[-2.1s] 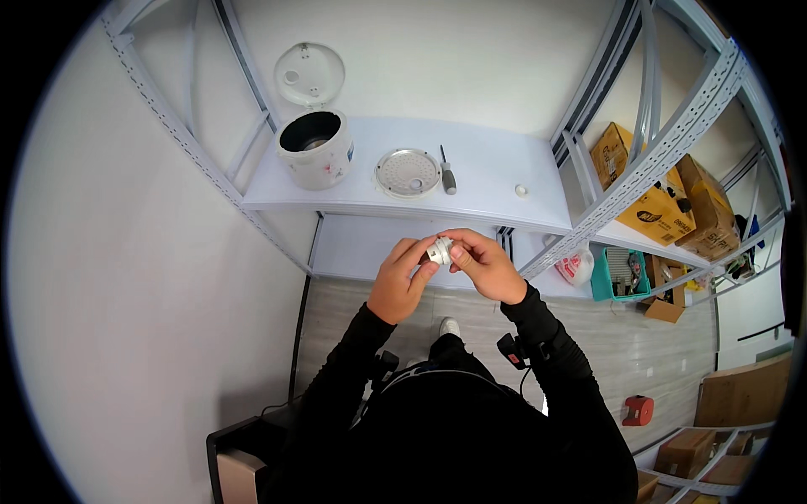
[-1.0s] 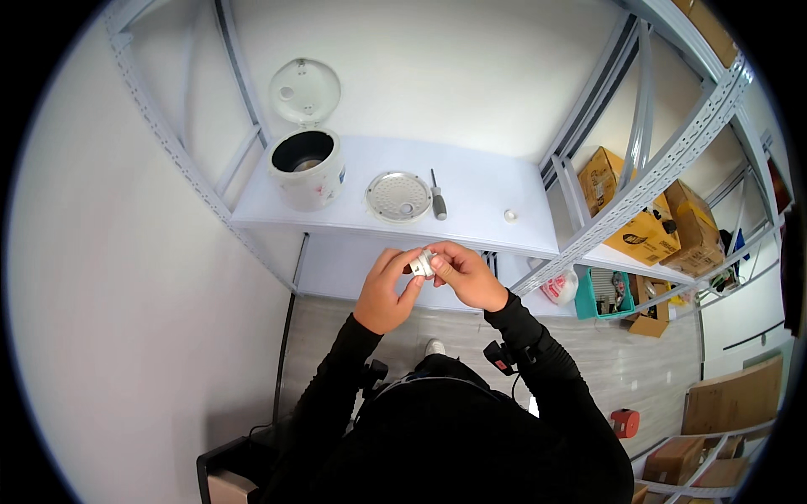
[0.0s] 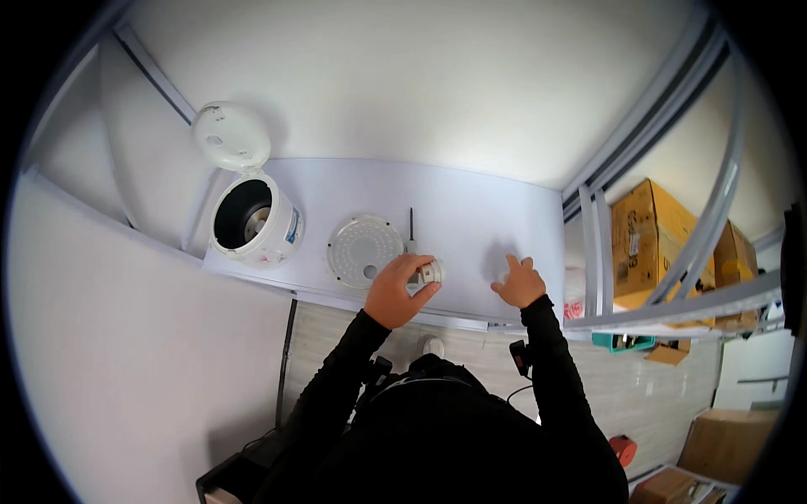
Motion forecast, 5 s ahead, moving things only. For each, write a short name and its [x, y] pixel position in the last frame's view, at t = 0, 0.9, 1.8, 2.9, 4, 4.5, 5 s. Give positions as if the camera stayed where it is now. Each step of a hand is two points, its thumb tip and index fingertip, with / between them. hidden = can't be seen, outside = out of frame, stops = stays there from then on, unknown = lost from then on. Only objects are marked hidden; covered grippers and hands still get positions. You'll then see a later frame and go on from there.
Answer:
white rice cooker with hinged lid: [252, 214] [252, 214] [258, 211] [264, 211] [226, 204] stops
white round steam valve: [429, 272] [358, 237] [216, 227] [211, 266] [199, 217] [203, 211] [214, 208]
left hand: [435, 283]/[430, 259] [366, 250]/[359, 218] [219, 233]/[211, 218] [216, 261]/[207, 251] [203, 223]/[196, 204] [206, 223]/[203, 193] [215, 222]/[215, 196]
right hand: [494, 288]/[510, 256] [429, 256]/[416, 254] [259, 264]/[254, 255] [304, 223]/[291, 214] [211, 239]/[213, 213] [207, 238]/[217, 211] [205, 235]/[220, 201]

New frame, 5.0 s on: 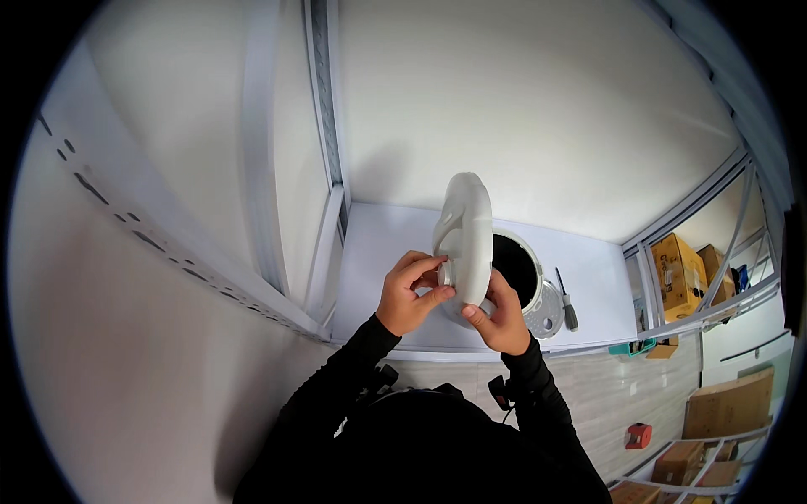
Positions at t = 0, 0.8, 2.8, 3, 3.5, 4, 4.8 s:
white rice cooker with hinged lid: [501, 266] [507, 266] [517, 272] stops
left hand: [451, 291]/[445, 256] [450, 281]/[452, 258] [433, 286]/[421, 262] [447, 299]/[425, 267] [442, 295]/[415, 271] [443, 296]/[415, 271] [446, 299]/[422, 259]
right hand: [460, 310]/[471, 266] [461, 312]/[460, 281] [449, 320]/[443, 264] [459, 324]/[450, 267] [481, 287]/[478, 256] [449, 283]/[464, 251] [450, 286]/[452, 259]

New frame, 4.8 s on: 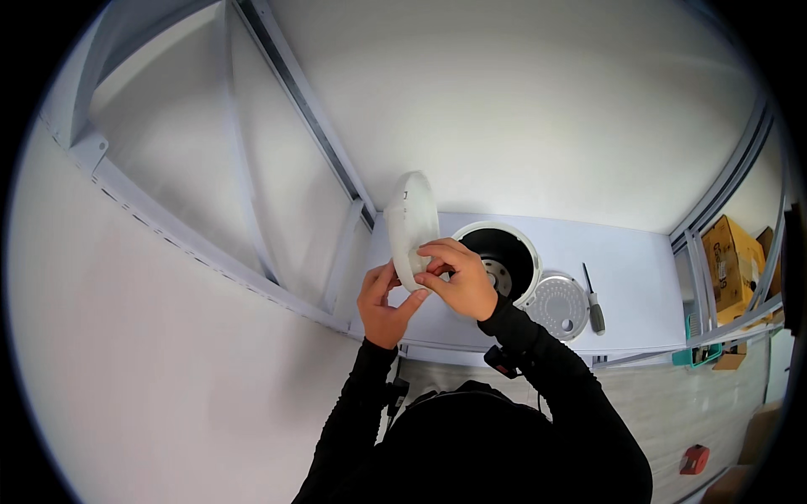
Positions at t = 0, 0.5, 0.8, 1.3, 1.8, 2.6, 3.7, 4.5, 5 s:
left hand: [423, 293]/[395, 256] [423, 294]/[398, 256] [422, 294]/[398, 257] [424, 293]/[402, 255] [422, 288]/[402, 253] [422, 288]/[401, 254] [429, 283]/[403, 249] [415, 271]/[398, 251] [416, 273]/[398, 254]
right hand: [420, 280]/[419, 254] [417, 280]/[417, 254] [418, 281]/[415, 257] [428, 263]/[427, 254] [426, 263]/[424, 254] [422, 274]/[423, 260] [423, 273]/[415, 246] [426, 259]/[419, 251] [426, 258]/[417, 251]

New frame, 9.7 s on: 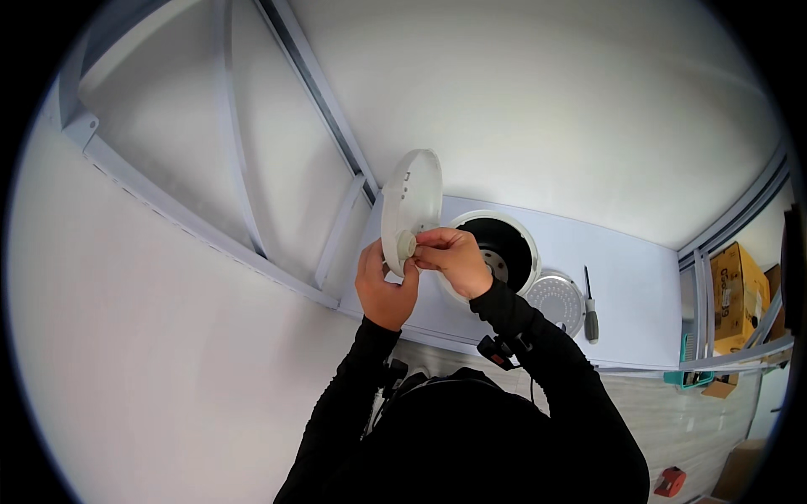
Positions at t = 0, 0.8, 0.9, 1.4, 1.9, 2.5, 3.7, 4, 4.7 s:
left hand: [408, 262]/[391, 237] [408, 262]/[392, 233] [410, 263]/[391, 232] [411, 267]/[396, 234] [421, 275]/[392, 225] [383, 281]/[371, 259] [538, 346]/[538, 317] [531, 347]/[528, 324] [528, 359]/[530, 329]
right hand: [418, 250]/[413, 241] [416, 257]/[411, 237] [414, 257]/[409, 236] [412, 257]/[408, 237] [422, 263]/[425, 232] [477, 277]/[483, 260] [556, 300]/[561, 279] [557, 299]/[562, 278] [562, 302]/[565, 290]

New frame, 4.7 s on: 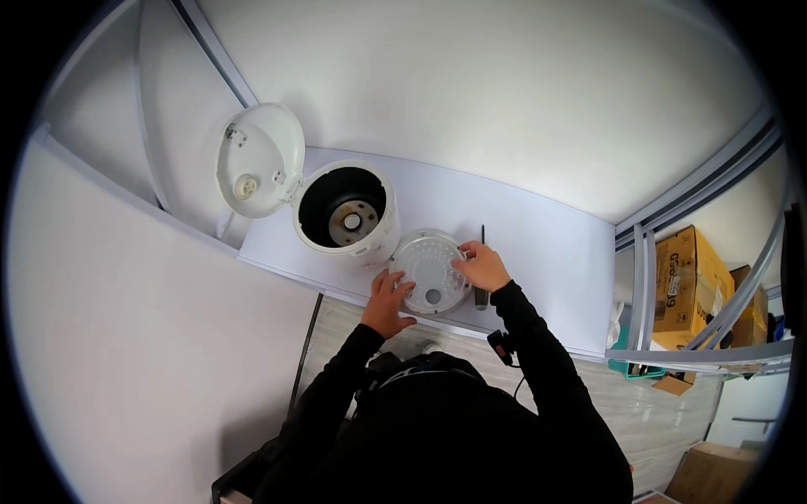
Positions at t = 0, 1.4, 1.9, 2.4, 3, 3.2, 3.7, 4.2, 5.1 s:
white rice cooker with hinged lid: [345, 210] [345, 210] [365, 228] [363, 243] [354, 252] stops
round dimpled metal inner lid: [430, 272] [319, 202] [310, 181] [358, 173] [339, 147] [339, 150] [313, 156] [307, 161] [311, 165]
left hand: [413, 320]/[413, 287] [301, 252]/[300, 239] [288, 231]/[288, 214] [317, 214]/[324, 201] [301, 197]/[311, 180] [299, 197]/[310, 180] [296, 201]/[294, 179] [288, 194]/[288, 180] [287, 199]/[289, 186]
right hand: [453, 262]/[462, 251] [398, 237]/[389, 200] [379, 263]/[387, 235] [331, 285]/[341, 265] [334, 239]/[353, 225] [322, 226]/[360, 198] [305, 236]/[325, 206] [296, 241]/[321, 209] [319, 247]/[335, 206]

